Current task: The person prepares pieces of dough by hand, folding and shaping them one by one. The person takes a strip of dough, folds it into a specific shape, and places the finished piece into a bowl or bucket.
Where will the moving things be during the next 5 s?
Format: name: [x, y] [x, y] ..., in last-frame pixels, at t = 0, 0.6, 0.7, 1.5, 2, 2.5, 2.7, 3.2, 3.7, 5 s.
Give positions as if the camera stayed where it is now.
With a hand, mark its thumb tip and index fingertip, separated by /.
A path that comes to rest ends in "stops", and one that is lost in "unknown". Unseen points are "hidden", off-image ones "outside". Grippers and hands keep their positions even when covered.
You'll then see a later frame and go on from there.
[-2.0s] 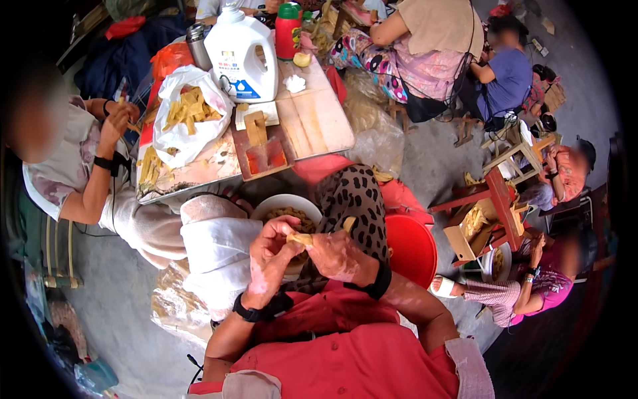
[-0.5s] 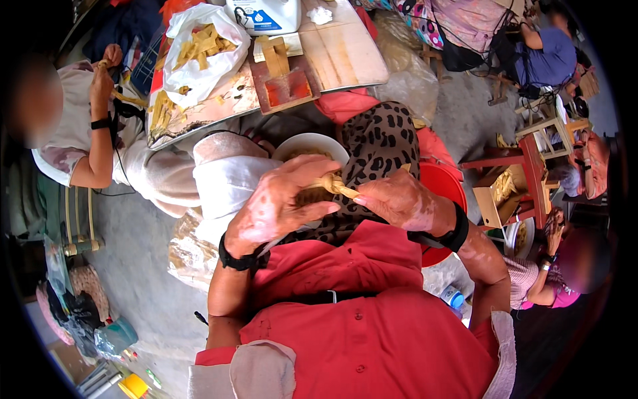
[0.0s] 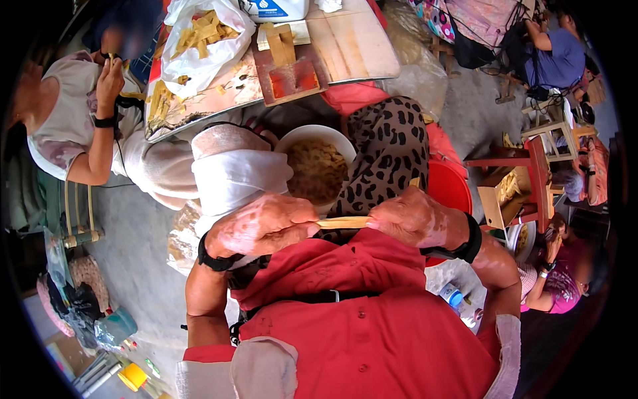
short yellow dough strip: [343, 222] [298, 86] [298, 79] [327, 118] [333, 172] [300, 164] [285, 161] [249, 154] [241, 138] [288, 142]
left hand: [314, 229]/[313, 225] [273, 85]/[273, 98] [276, 78]/[274, 90] [292, 109]/[288, 105] [323, 168]/[327, 165] [334, 189]/[333, 172] [334, 197]/[320, 197] [223, 141]/[228, 166] [242, 146]/[247, 133] [284, 156]/[290, 141]
right hand: [374, 225]/[384, 221] [321, 86]/[326, 91] [320, 79]/[327, 84] [342, 126]/[346, 129] [347, 180]/[354, 180] [336, 183]/[342, 181] [346, 196]/[358, 195] [270, 166]/[274, 162] [251, 154]/[252, 153] [290, 166]/[291, 163]

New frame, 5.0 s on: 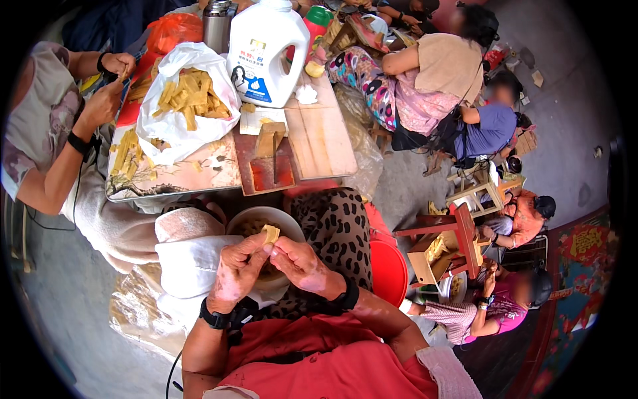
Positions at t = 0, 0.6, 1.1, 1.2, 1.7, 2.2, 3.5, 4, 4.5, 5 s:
short yellow dough strip: [270, 234] [275, 238] [284, 237] [281, 239] [273, 253] [285, 246] [320, 276] [329, 280] [329, 271] [319, 268]
left hand: [268, 247]/[273, 234] [278, 257]/[279, 246] [273, 251]/[270, 245] [266, 243]/[266, 241] [263, 245]/[265, 240] [276, 247]/[280, 243] [311, 282]/[322, 271] [314, 278]/[315, 269] [321, 276]/[328, 278] [306, 272]/[315, 259]
right hand: [271, 255]/[271, 252] [279, 251]/[278, 261] [289, 241]/[284, 251] [287, 245]/[284, 252] [278, 265]/[280, 265] [288, 257]/[286, 258] [322, 280]/[320, 275] [330, 284]/[336, 277] [331, 281]/[338, 264] [322, 273]/[321, 267]

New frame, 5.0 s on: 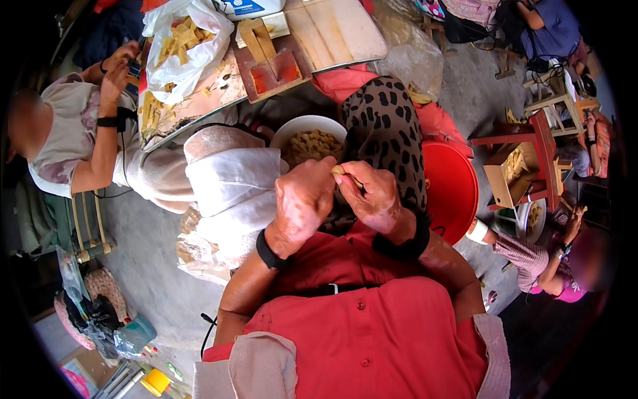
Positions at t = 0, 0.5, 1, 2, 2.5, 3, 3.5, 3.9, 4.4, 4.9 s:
short yellow dough strip: [339, 171] [334, 177] [333, 185] [338, 187] [316, 193] [273, 80] [274, 64] [306, 78] [314, 125] hidden
left hand: [325, 178]/[333, 160] [329, 175]/[341, 171] [325, 184]/[332, 190] [333, 213]/[334, 175] [291, 191]/[289, 191] [253, 79]/[257, 87] [257, 63]/[261, 73] [262, 79]/[263, 91] [306, 122]/[309, 117] [166, 53]/[162, 41]
right hand: [342, 177]/[340, 169] [347, 178]/[346, 170] [354, 192]/[355, 191] [367, 195]/[370, 198] [341, 202]/[344, 199] [294, 82]/[296, 86] [293, 63]/[294, 69] [318, 79]/[326, 91] [321, 129]/[323, 133] [429, 143]/[427, 153]

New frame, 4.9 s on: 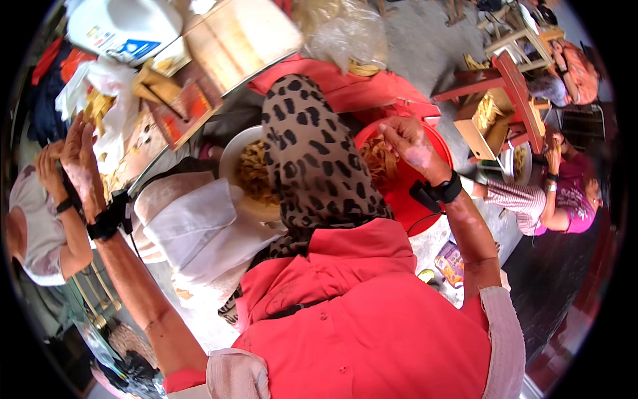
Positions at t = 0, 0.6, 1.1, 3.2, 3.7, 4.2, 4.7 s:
long yellow dough strip: hidden hidden hidden [347, 177] [411, 181] [196, 171] [307, 180]
left hand: [87, 126]/[82, 114] [206, 161]/[209, 149] [240, 173]/[247, 165] unknown
right hand: [382, 129]/[383, 139] [383, 155]/[385, 149] [377, 151]/[376, 145] [418, 154]/[410, 142] [461, 124]/[462, 87] [366, 176]/[365, 167] [475, 150]/[459, 155]

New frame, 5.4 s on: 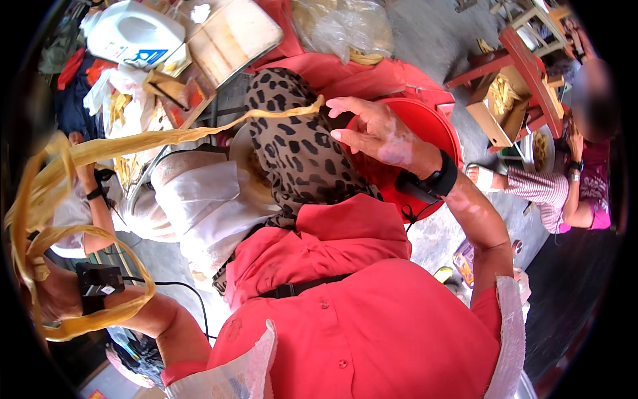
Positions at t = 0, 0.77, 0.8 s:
long yellow dough strip: [70, 160] [291, 184] [289, 178]
right hand: [342, 137]/[335, 111] [354, 152]/[336, 142] [346, 155]/[328, 145]

